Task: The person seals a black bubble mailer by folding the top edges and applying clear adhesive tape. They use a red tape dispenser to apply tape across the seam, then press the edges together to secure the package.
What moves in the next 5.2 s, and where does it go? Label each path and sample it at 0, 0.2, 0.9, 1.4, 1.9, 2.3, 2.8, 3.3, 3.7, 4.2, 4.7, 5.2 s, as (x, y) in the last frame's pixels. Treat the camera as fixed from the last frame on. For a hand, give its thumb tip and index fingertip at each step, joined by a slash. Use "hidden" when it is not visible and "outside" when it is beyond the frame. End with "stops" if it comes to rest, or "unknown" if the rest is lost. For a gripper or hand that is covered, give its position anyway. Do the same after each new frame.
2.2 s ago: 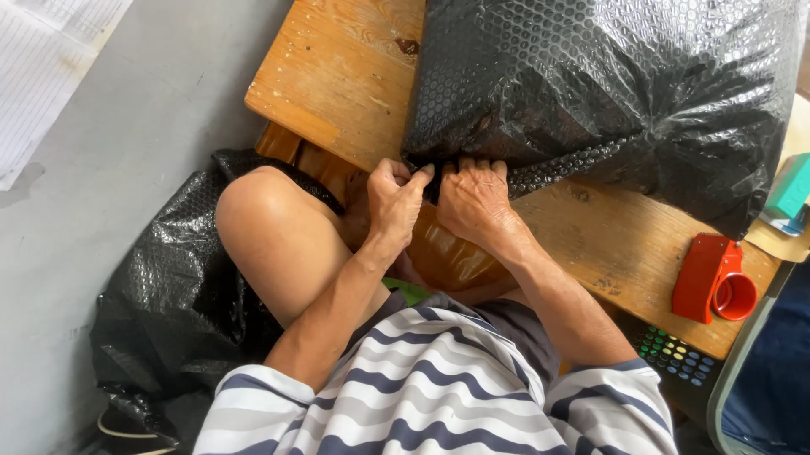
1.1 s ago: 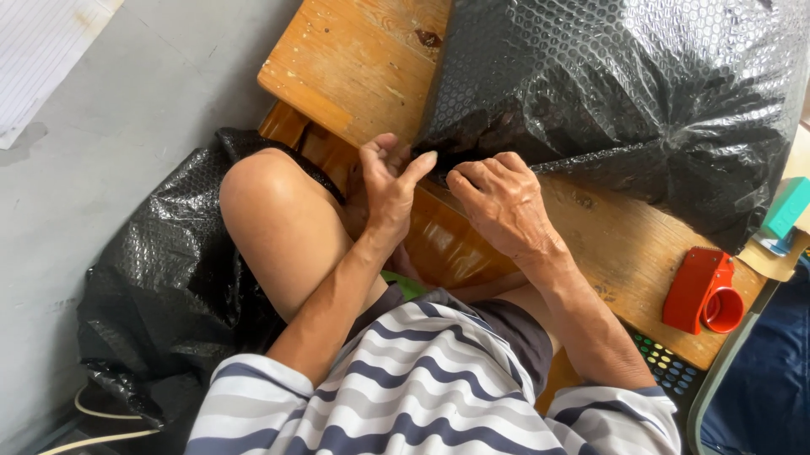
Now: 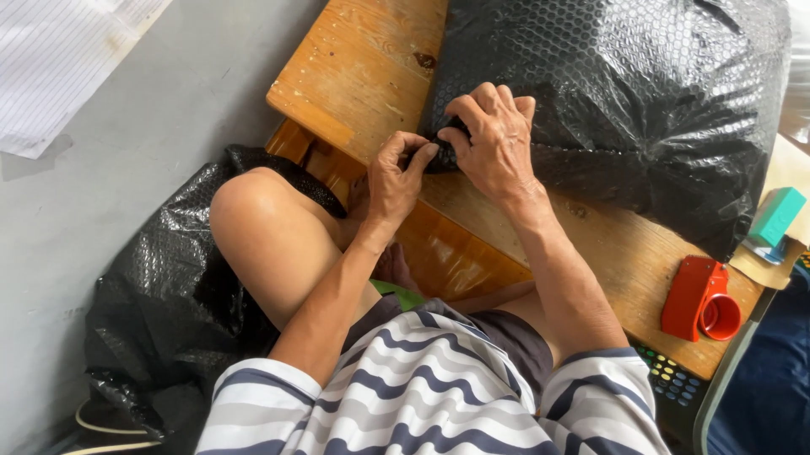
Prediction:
black bubble mailer: (607, 99) (627, 103) (663, 122) (650, 166) stops
red tape dispenser: (699, 300) (699, 300) (706, 296) (628, 333) (537, 326) (520, 318) (509, 311) (507, 317) (506, 322) (513, 316) (523, 325) (696, 324)
piece of clear tape: hidden hidden hidden hidden hidden hidden hidden hidden hidden hidden (564, 282) (599, 271)
left hand: (436, 146)/(430, 146) (432, 135)/(420, 132) (433, 122)/(424, 124) (395, 146)/(379, 140) (565, 278)/(548, 254) (539, 264)/(518, 236) (528, 262)/(500, 237) (526, 264)/(502, 241) (530, 262)/(507, 237) (541, 266)/(521, 234) (563, 304)/(587, 268) (585, 253)/(606, 227)
right hand: (438, 131)/(451, 118) (456, 141)/(467, 136) (664, 296)/(703, 310) (620, 337)/(622, 336) (538, 339)/(538, 324) (516, 331)/(516, 324) (494, 340)/(508, 326) (493, 344)/(503, 335) (491, 351)/(501, 338) (496, 338)/(506, 328) (503, 334)/(508, 330) (660, 322)/(687, 336)

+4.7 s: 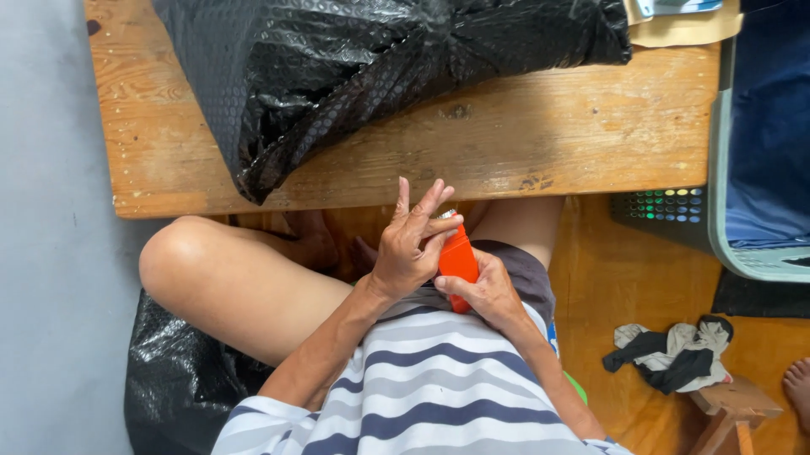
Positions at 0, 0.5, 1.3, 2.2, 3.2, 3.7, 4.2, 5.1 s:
black bubble mailer: (380, 53) (380, 53) (380, 53) (322, 9) (290, 32) (292, 30) (290, 33) (289, 22)
red tape dispenser: (457, 259) (638, 141) stops
piece of clear tape: (438, 210) (419, 198) (403, 216) (231, 231) (217, 176) (218, 178) (216, 183) (211, 170)
left hand: (457, 228)/(446, 184) (368, 203)/(415, 141) (347, 280)/(378, 173) (258, 182)/(240, 183) (229, 180)/(234, 179) (226, 185)/(230, 182) (233, 188)/(227, 186) (217, 181)/(225, 181)
right hand: (441, 281)/(447, 273) (602, 163)/(636, 159) (421, 203)/(418, 188) (242, 224)/(209, 148) (222, 177)/(163, 133) (231, 176)/(169, 138) (226, 176)/(147, 125) (223, 167)/(165, 130)

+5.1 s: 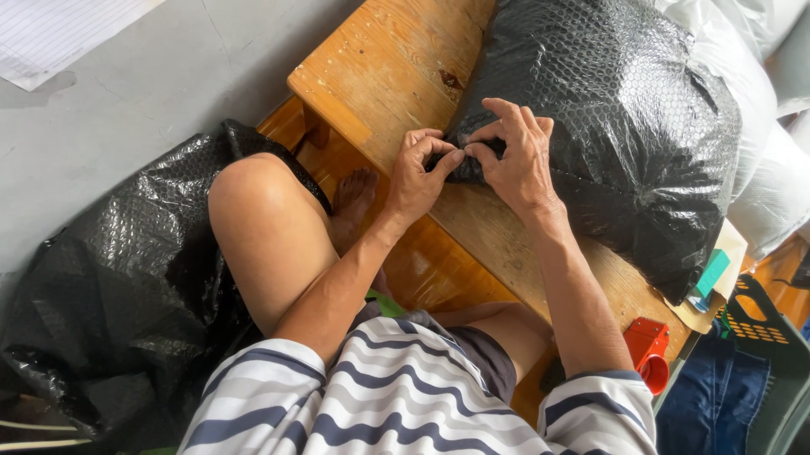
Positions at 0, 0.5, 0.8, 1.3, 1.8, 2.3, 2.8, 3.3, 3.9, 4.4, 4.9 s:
black bubble mailer: (601, 130) (592, 122) (596, 123) (597, 123) (602, 120) (597, 112) (597, 121) (598, 123) (607, 121) (614, 120) (643, 154)
piece of clear tape: (462, 144) (462, 139) (464, 147) (461, 141) (462, 130) (457, 134) (461, 130) (465, 130) (468, 141) (473, 139) (479, 101)
left hand: (460, 155)/(452, 156) (460, 152)/(462, 142) (470, 147)/(463, 142) (457, 153)/(461, 151) (460, 149)/(439, 143) (458, 144)/(439, 132) (463, 127)/(442, 120) (460, 127)/(442, 125) (463, 139)/(444, 127) (468, 131)/(450, 128) (480, 118)/(458, 101)
right hand: (466, 149)/(482, 102) (467, 146)/(481, 99) (466, 156)/(477, 114) (468, 143)/(484, 101) (467, 144)/(493, 91) (452, 109)/(498, 76) (467, 130)/(499, 79) (484, 121)/(500, 86) (486, 128)/(502, 94) (745, 175)/(762, 176) (615, 353)/(553, 333)

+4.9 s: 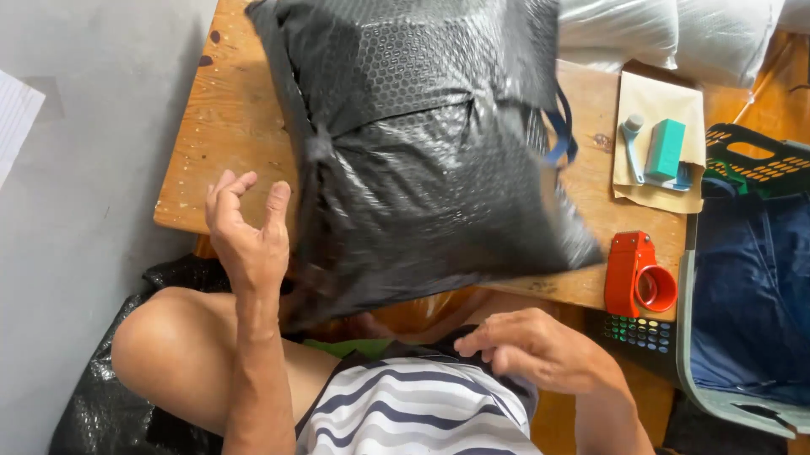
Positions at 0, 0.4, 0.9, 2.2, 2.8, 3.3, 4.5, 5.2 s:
black bubble mailer: (424, 145) (407, 161) (444, 108) (483, 147) (480, 155) (483, 145) (478, 106) (481, 106)
piece of clear tape: (276, 170) (218, 148) hidden hidden hidden hidden hidden hidden
blue bag with strap handles: (561, 133) (525, 256) (460, 270) (449, 258) (445, 262) (442, 266) (432, 258) (437, 259)
left hand: (282, 186)/(258, 181) (349, 286)/(251, 261) (346, 116)/(298, 76) (441, 184)/(444, 157) (479, 182)/(487, 195) (501, 178)/(494, 186) (511, 167)/(514, 173) (505, 176)/(505, 182)
right hand: (497, 359)/(458, 349) (597, 65)/(601, 49) (594, 125)/(615, 111) (510, 210)/(533, 190) (486, 264)/(478, 248) (484, 262)/(481, 256) (480, 179)/(483, 189) (453, 177)/(459, 178)

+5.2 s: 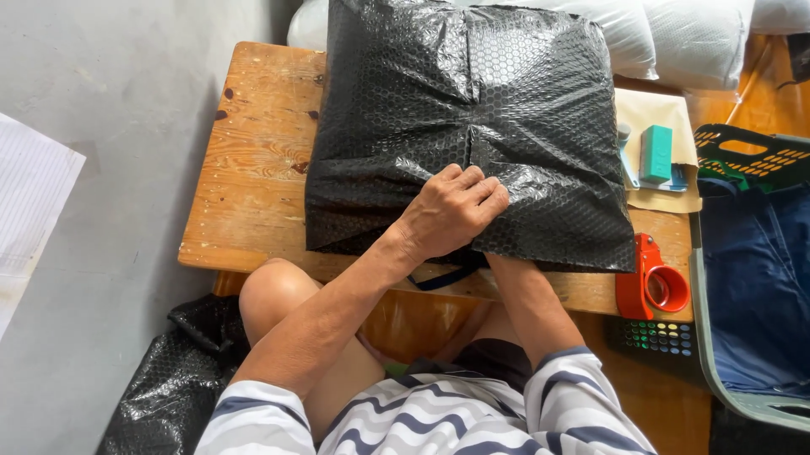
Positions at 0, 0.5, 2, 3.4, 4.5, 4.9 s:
blue bag with strap handles: (443, 277) (440, 278) (423, 231) hidden hidden hidden
left hand: (495, 192)/(496, 197) (480, 195)/(487, 198) (435, 315)/(433, 256) (440, 329)/(443, 262) (439, 219)/(417, 212) (443, 240)/(416, 216)
right hand: (451, 199)/(457, 199) (449, 222)/(455, 217) (441, 231)/(441, 220) (414, 203)/(437, 219) (429, 224)/(434, 205) (430, 233)/(453, 237)

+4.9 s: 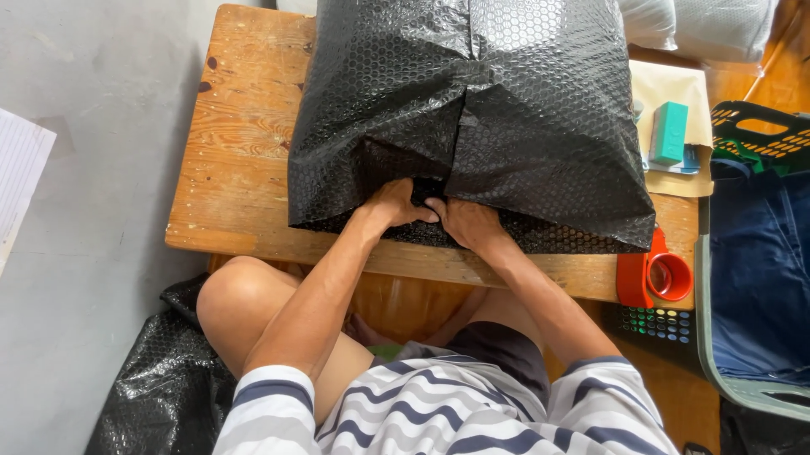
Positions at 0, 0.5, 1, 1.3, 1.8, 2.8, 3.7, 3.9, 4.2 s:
black bubble mailer: (471, 107) (469, 107) (463, 120) (464, 129) (456, 131) (482, 131) (473, 154) (484, 157) (496, 178)
red tape dispenser: (652, 272) (652, 272) (652, 272) (652, 272) (652, 272) (652, 272) (651, 253) (651, 293) (597, 352)
left hand: (438, 220)/(411, 194) (436, 213)/(407, 189) (416, 221)/(406, 183) (407, 190)/(368, 178) (383, 191)/(377, 198) (419, 166)/(395, 178) (464, 180)/(436, 179) (470, 203)/(453, 209) (536, 270)/(532, 287)
right hand: (426, 211)/(451, 216) (458, 197)/(472, 188) (438, 233)/(452, 200) (437, 234)/(453, 201) (419, 255)/(446, 223) (474, 227)/(477, 206) (617, 265)/(649, 272) (634, 300)/(651, 308) (602, 363)/(600, 355)

